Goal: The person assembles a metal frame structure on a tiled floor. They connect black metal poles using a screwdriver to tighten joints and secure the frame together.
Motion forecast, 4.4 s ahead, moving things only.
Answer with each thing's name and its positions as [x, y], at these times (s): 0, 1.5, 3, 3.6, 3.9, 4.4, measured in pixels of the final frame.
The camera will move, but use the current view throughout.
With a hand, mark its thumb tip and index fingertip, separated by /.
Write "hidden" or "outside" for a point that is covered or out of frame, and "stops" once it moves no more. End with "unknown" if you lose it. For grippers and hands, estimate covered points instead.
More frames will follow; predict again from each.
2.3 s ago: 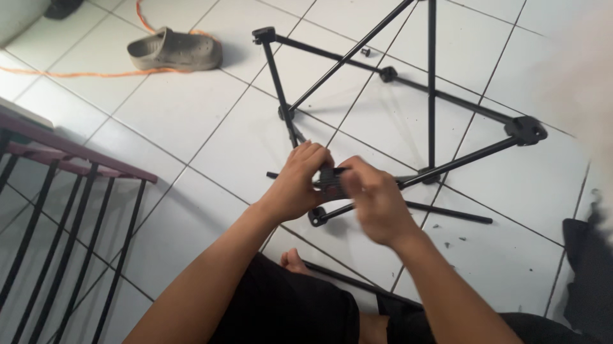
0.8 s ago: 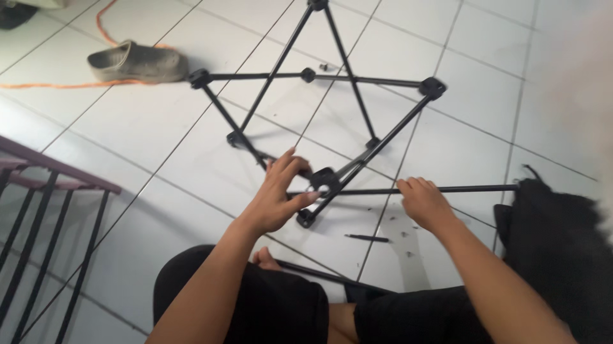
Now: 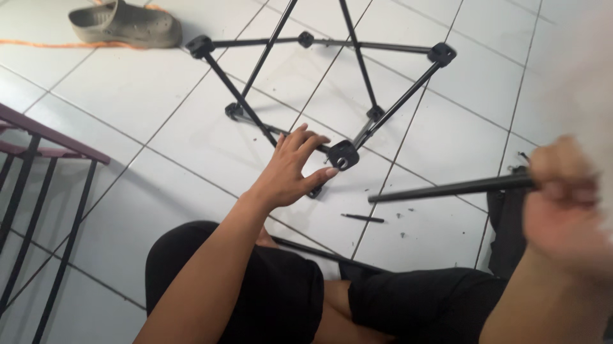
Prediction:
black folding chair frame: [311, 96] [253, 95] [246, 109] [249, 112] [241, 122] [240, 115]
black metal pole: [488, 184] [490, 91] [399, 77] [435, 88] [421, 95] [436, 76]
left hand: [337, 171]/[327, 142] [354, 162]/[338, 97] [332, 205]/[324, 202] [325, 181]/[317, 175] [319, 172]/[322, 170] [316, 179]/[321, 174]
right hand: [599, 160]/[571, 165] outside/[605, 64] [344, 141]/[350, 133] [343, 154]/[351, 149] [338, 165]/[354, 162] [443, 84]/[407, 90]

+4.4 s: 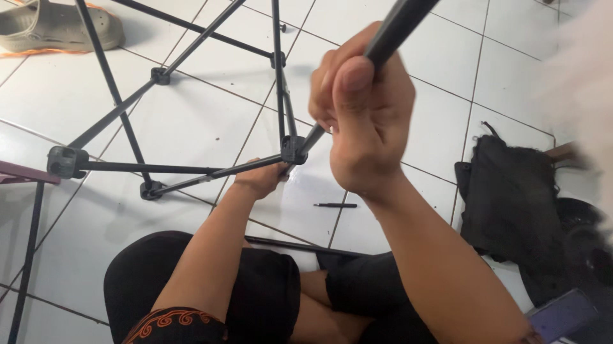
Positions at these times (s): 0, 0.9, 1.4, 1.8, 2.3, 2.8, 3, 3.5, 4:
black folding chair frame: [196, 115] [166, 77] [186, 87] [196, 97] [188, 83] [252, 81] [249, 81] [258, 78] [266, 81]
black metal pole: [369, 62] [145, 106] [72, 183] [65, 68] stops
black metal pole: [302, 247] [302, 247] [305, 250] [335, 242] outside [593, 84] [562, 80] [449, 79] [432, 82]
left hand: [283, 174]/[288, 168] [248, 165]/[246, 163] [201, 194]/[208, 180] [138, 225]/[124, 215] [332, 129]/[306, 87] [343, 147]/[337, 116] [340, 148]/[336, 116] [336, 152]/[333, 120] [313, 144]/[304, 135]
right hand: [360, 72]/[337, 80] [381, 203]/[383, 195] [311, 262]/[309, 245] [335, 251]/[331, 241] outside outside outside [382, 56]/[396, 52] [359, 92]/[375, 88]

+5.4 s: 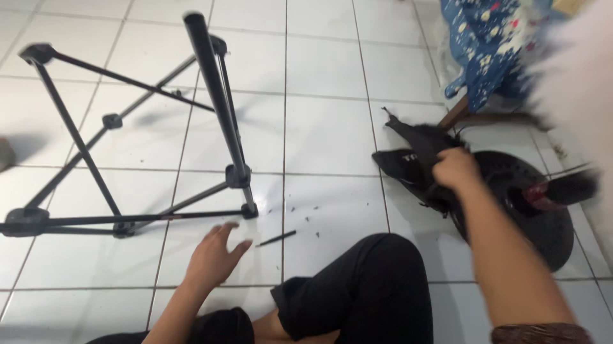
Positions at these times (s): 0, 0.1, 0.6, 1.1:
black fabric chair seat: [426, 161] [440, 152] [443, 97] [445, 80]
left hand: [250, 244]/[236, 227] [246, 253]/[234, 237] [350, 151]/[322, 151] [380, 93]/[342, 113]
right hand: [440, 168]/[438, 156] [468, 136]/[468, 127] [559, 60]/[543, 46] [538, 87]/[521, 76]

